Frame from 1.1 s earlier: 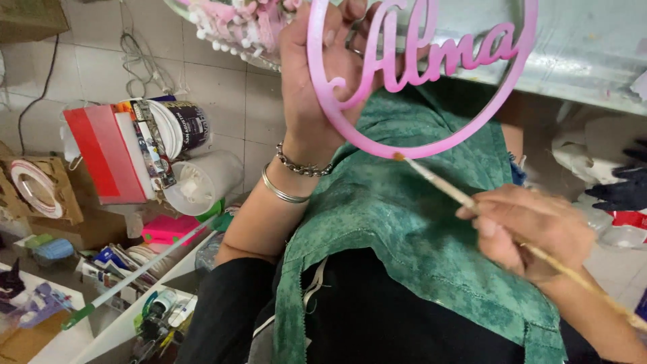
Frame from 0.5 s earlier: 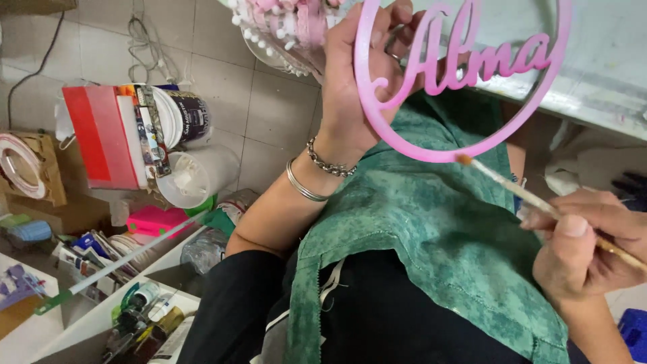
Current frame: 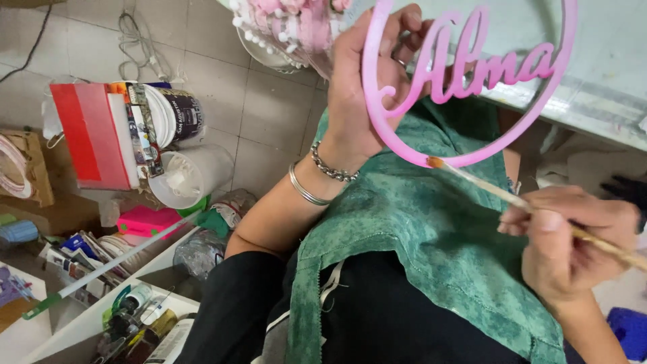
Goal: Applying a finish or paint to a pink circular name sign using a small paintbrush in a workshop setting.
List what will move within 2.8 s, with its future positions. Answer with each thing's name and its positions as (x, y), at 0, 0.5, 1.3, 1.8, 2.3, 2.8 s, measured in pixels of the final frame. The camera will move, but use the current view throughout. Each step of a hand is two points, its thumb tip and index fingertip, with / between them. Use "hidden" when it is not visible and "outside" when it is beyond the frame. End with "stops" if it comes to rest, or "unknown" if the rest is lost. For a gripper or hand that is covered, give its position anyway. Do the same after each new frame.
pink circular Alma name sign: (471, 61) (466, 60) (474, 54) (487, 42) (483, 58) hidden
small wooden paintbrush: (551, 219) (523, 193) (530, 237) (491, 279) (602, 301) outside
left hand: (370, 18)/(415, 29) (370, 23)/(387, 85) (376, 24)/(411, 43) (382, 19)/(399, 57) outside/(366, 55) unknown
right hand: (543, 208)/(519, 205) (498, 177)/(481, 162) (483, 207)/(481, 205) (462, 277)/(461, 246) (597, 354)/(594, 302) unknown

